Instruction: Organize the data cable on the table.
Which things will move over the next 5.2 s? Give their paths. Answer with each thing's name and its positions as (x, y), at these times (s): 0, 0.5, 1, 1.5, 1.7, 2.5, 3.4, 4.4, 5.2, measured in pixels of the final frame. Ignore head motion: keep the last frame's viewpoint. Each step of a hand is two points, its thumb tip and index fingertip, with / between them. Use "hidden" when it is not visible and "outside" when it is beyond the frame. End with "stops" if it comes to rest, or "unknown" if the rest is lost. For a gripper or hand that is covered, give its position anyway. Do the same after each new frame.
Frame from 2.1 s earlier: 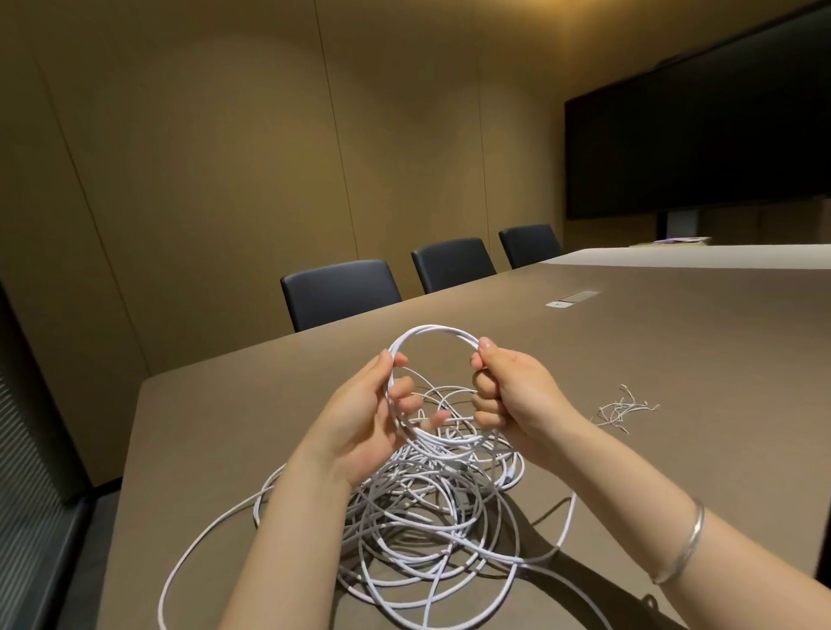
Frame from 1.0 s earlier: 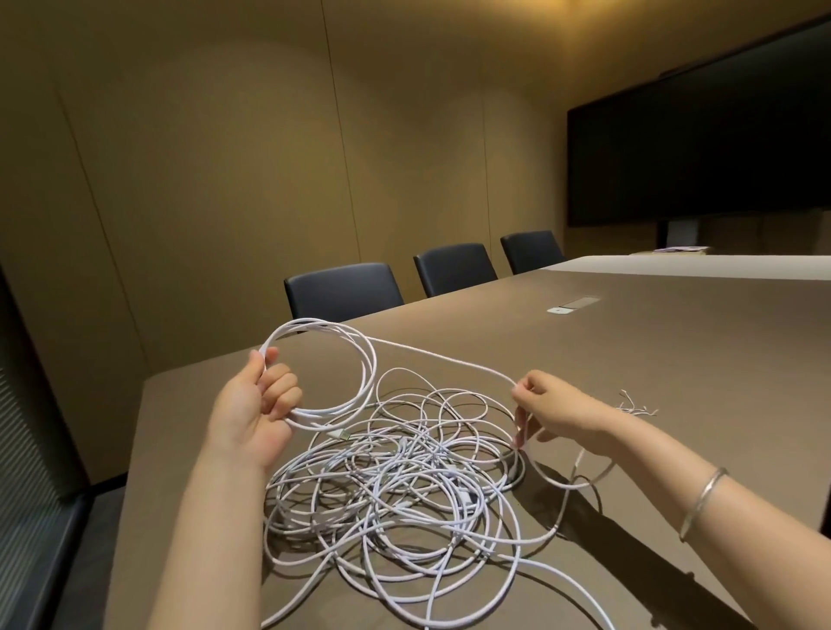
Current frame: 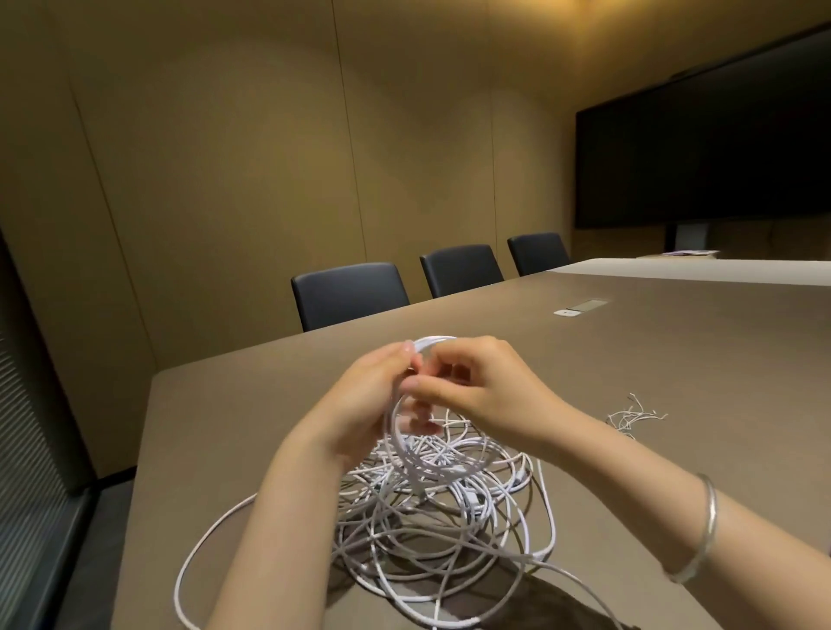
white data cable: (435, 409) (422, 422) (423, 423) (346, 369) (320, 368) (423, 455) (426, 414) (433, 431) (455, 401)
left hand: (417, 343)/(439, 375) (394, 369)/(386, 384) (393, 368)/(391, 385) (287, 332)/(296, 353) (255, 341)/(271, 360) (446, 387)/(446, 415) (384, 352)/(385, 372) (401, 380)/(396, 404) (423, 365)/(436, 390)
right hand: (399, 384)/(416, 397) (453, 385)/(461, 373) (482, 347)/(477, 352) (497, 392)/(493, 401) (491, 424)/(489, 420) (419, 429)/(444, 407) (493, 335)/(497, 352) (458, 385)/(451, 413) (496, 375)/(491, 381)

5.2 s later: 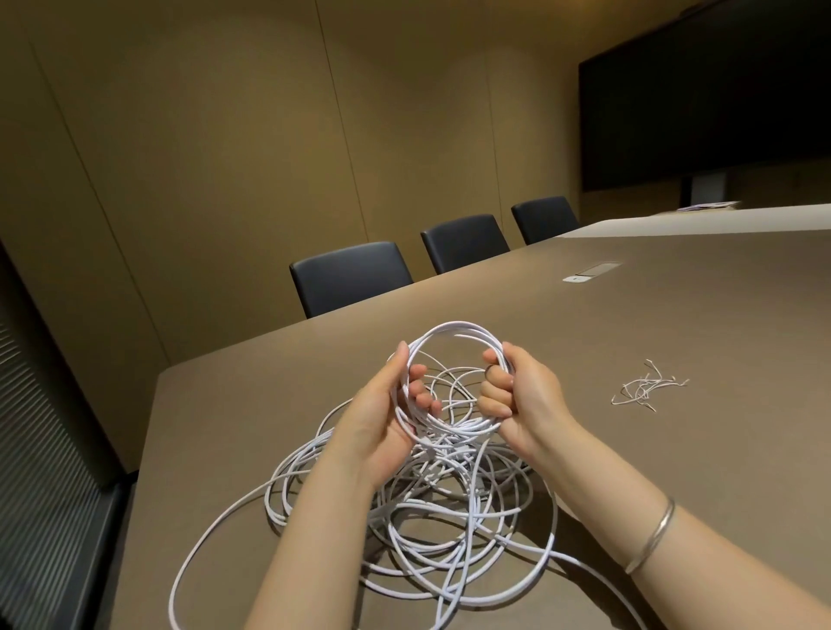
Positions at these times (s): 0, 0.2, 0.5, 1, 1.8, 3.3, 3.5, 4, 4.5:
white data cable: (452, 382) (456, 382) (444, 384) (380, 376) (302, 371) (357, 384) (413, 402) (459, 422) (422, 368)
left hand: (413, 346)/(429, 372) (421, 350)/(432, 370) (402, 357)/(418, 361) (329, 364)/(346, 365) (235, 357)/(257, 369) (333, 321)/(342, 351) (395, 327)/(391, 368) (445, 348)/(431, 387) (384, 316)/(374, 352)
right hand: (496, 351)/(490, 358) (497, 350)/(492, 357) (485, 348)/(475, 360) (410, 405)/(415, 434) (533, 351)/(561, 367) (467, 393)/(483, 419) (462, 336)/(463, 351) (441, 309)/(456, 292) (453, 369)/(460, 294)

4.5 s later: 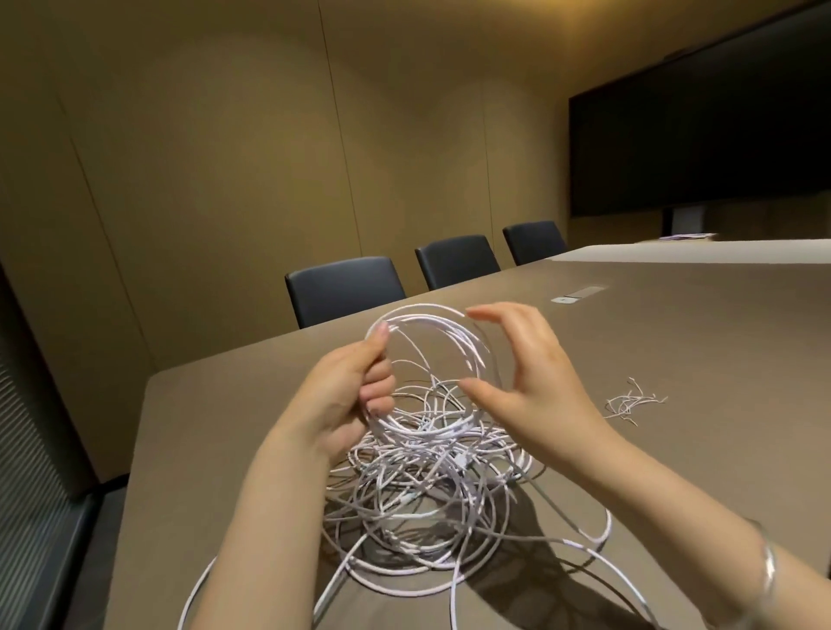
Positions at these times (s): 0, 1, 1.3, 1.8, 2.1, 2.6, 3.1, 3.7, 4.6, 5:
white data cable: (426, 375) (430, 383) (442, 387) (402, 362) (329, 348) (298, 365) (277, 372) (349, 359) (450, 409) (444, 399)
left hand: (391, 325)/(381, 359) (386, 331)/(392, 368) (381, 335)/(412, 377) (344, 309)/(346, 350) (259, 315)/(267, 350) (223, 336)/(232, 368) (204, 353)/(219, 379) (315, 300)/(317, 347) (402, 317)/(405, 358) (413, 326)/(434, 344)
right hand: (455, 377)/(463, 308) (478, 318)/(479, 363) (485, 315)/(495, 361) (426, 374)/(413, 380) (438, 436)/(440, 446) (516, 353)/(529, 367) (518, 352)/(511, 360) (368, 396)/(381, 403) (429, 333)/(425, 356) (432, 329)/(428, 346)

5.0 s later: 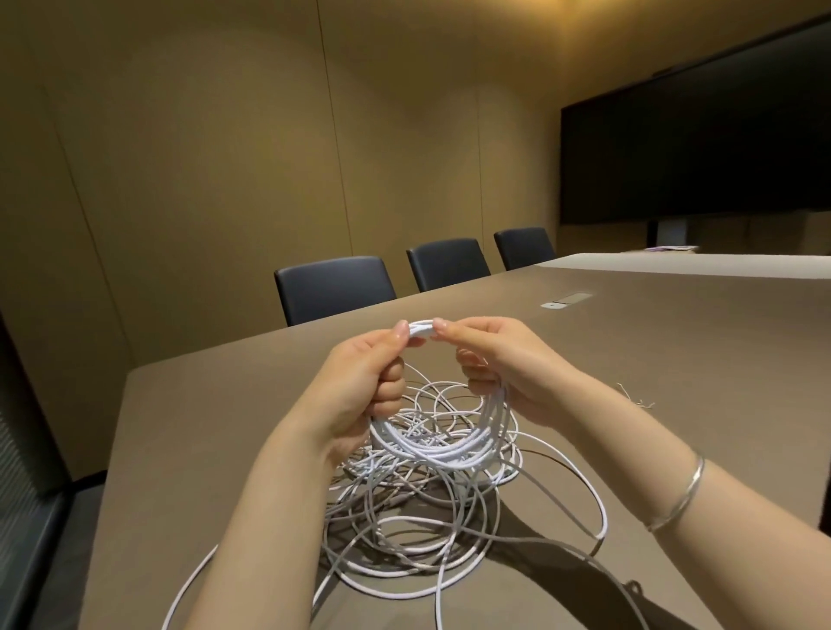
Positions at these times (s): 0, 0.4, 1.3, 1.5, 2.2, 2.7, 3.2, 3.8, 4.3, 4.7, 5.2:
white data cable: (439, 399) (372, 348) (315, 352) (339, 353) (389, 398) (399, 392) (403, 403) (411, 414) (396, 418) (376, 395) (365, 377)
left hand: (409, 325)/(429, 343) (312, 301)/(333, 314) (252, 322)/(278, 328) (271, 317)/(308, 329) (392, 323)/(391, 368) (369, 313)/(381, 357) (388, 314)/(392, 376) (384, 320)/(365, 372) (378, 339)/(367, 373) (341, 325)/(338, 359) (317, 320)/(312, 356)
right hand: (429, 327)/(423, 345) (420, 407)/(410, 404) (536, 318)/(546, 330) (475, 310)/(469, 343) (412, 328)/(416, 328) (405, 324)/(408, 322) (402, 331)/(401, 336) (400, 369)/(401, 351) (394, 357)/(391, 375) (395, 410)/(397, 385) (443, 351)/(443, 384)

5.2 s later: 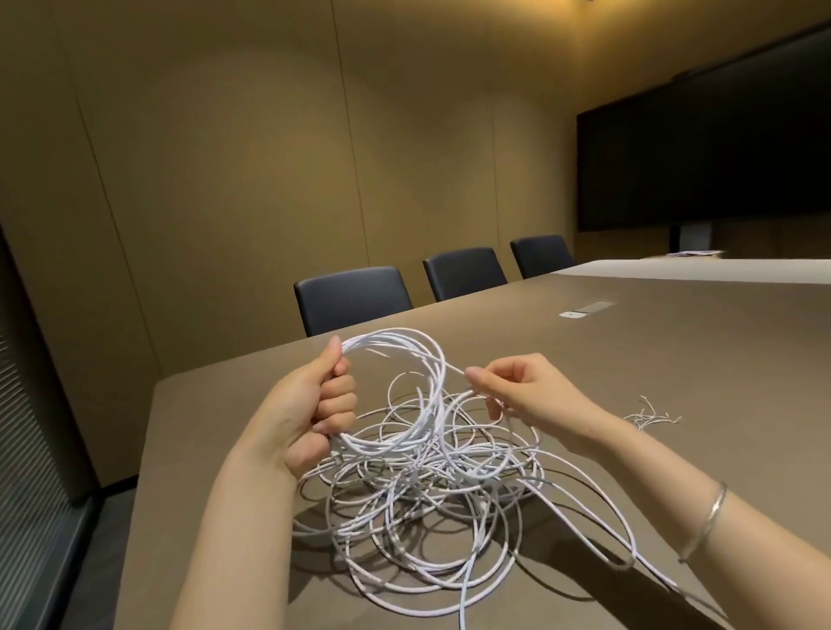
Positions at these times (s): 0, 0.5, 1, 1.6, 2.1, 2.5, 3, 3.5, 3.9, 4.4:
white data cable: (387, 392) (314, 388) (352, 374) (451, 431) (420, 402) (332, 361) (315, 372) (408, 369) (461, 432) (391, 398)
left hand: (340, 336)/(335, 372) (257, 356)/(261, 388) (321, 321)/(324, 359) (425, 338)/(424, 379) (382, 339)/(405, 358) (267, 332)/(296, 343) (259, 335)/(281, 355) (411, 323)/(417, 349) (457, 356)/(459, 387) (356, 338)/(356, 367)
right hand: (463, 366)/(464, 398) (589, 341)/(585, 369) (456, 371)/(459, 391) (450, 331)/(466, 361) (464, 333)/(444, 371) (482, 418)/(496, 437) (498, 399)/(496, 411) (409, 456)/(409, 456) (426, 414)/(453, 395) (458, 354)/(478, 366)

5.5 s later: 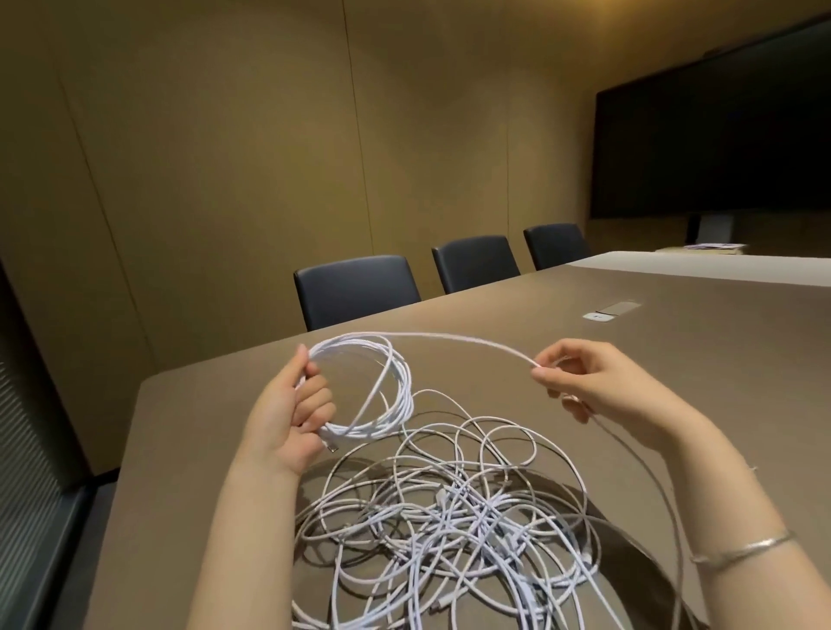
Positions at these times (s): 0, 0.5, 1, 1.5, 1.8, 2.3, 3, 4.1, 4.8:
white data cable: (358, 386) (368, 373) (455, 447) (450, 454) (434, 410) (340, 370) (417, 377) (412, 388) (355, 362)
left hand: (305, 345)/(312, 373) (327, 326)/(334, 367) (448, 357)/(433, 397) (431, 362)/(430, 407) (387, 344)/(389, 380) (270, 345)/(290, 371) (415, 328)/(432, 371) (355, 327)/(360, 363) (285, 323)/(289, 357)
right hand: (531, 373)/(536, 378) (442, 450)/(427, 448) (412, 403)/(458, 381) (490, 334)/(498, 343) (495, 399)/(499, 391) (538, 359)/(552, 364) (409, 419)/(419, 428) (508, 369)/(513, 377) (535, 343)/(542, 369)

